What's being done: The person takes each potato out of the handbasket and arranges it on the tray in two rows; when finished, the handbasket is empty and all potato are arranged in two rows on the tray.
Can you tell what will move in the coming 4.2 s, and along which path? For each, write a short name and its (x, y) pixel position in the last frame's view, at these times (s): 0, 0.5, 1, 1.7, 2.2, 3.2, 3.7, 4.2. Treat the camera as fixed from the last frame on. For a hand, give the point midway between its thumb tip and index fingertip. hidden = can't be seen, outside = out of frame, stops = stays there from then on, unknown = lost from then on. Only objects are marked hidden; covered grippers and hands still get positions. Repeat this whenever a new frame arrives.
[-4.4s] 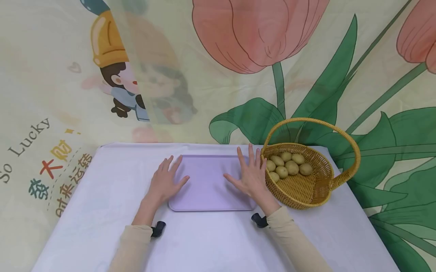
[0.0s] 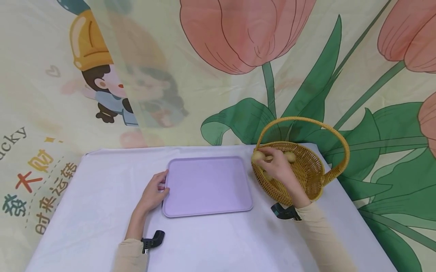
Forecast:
yellow-brown potato: (258, 157) (226, 163) (207, 167) (188, 168) (183, 168) stops
right hand: (258, 155) (224, 162) (204, 165) (184, 167) (179, 167) (187, 164) (214, 156) (257, 151)

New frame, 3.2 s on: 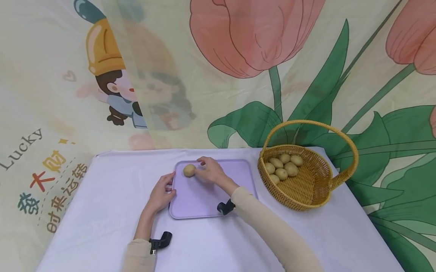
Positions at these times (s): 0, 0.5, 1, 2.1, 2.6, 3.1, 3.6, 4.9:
yellow-brown potato: (291, 169) (291, 169) hidden (291, 168) (291, 168) (290, 164) (276, 160) (210, 170)
right hand: (194, 166) (220, 159) (264, 154) (292, 166) (292, 166) (290, 161) (278, 160) (208, 169)

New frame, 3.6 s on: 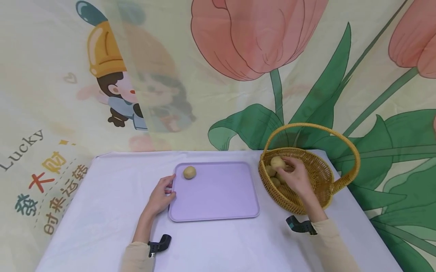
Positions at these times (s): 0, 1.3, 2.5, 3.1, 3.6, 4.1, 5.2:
yellow-brown potato: (277, 162) (210, 172) (203, 173) stops
right hand: (279, 163) (208, 171) (201, 174) (208, 170) (235, 164) (259, 163) (277, 177)

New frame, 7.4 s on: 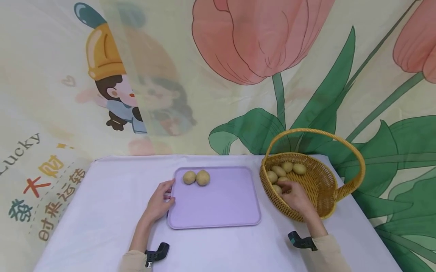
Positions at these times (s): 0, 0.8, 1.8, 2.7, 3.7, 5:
yellow-brown potato: (283, 182) (275, 175) (222, 177) (217, 176) stops
yellow-brown potato: (276, 189) (276, 189) (276, 189) (276, 189) (276, 189) (283, 181)
right hand: (277, 191) (276, 176) (222, 177) (217, 176) (235, 167) (284, 181)

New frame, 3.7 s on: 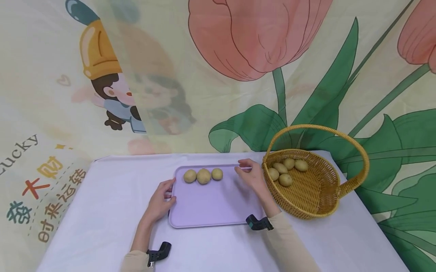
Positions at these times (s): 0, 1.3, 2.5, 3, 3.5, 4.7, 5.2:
yellow-brown potato: (285, 180) (285, 179) (264, 169) (237, 169) (233, 170) (228, 172) (228, 172)
right hand: (236, 166) (286, 178) (265, 168) (239, 168) (232, 169) (229, 170) (237, 168)

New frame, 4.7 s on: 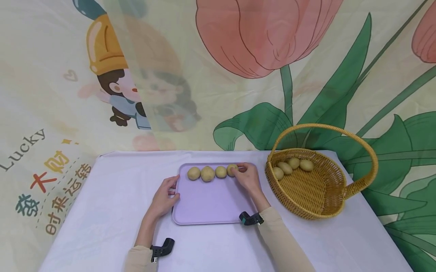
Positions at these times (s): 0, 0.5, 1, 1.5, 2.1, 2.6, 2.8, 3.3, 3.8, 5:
yellow-brown potato: (277, 173) (277, 173) (277, 173) (277, 173) (277, 173) (280, 176) (280, 176) (280, 176) (281, 173) (226, 182)
right hand: (233, 168) (241, 166) (268, 163) (279, 166) (279, 169) (281, 172) (281, 174) (280, 177) (283, 173) (227, 181)

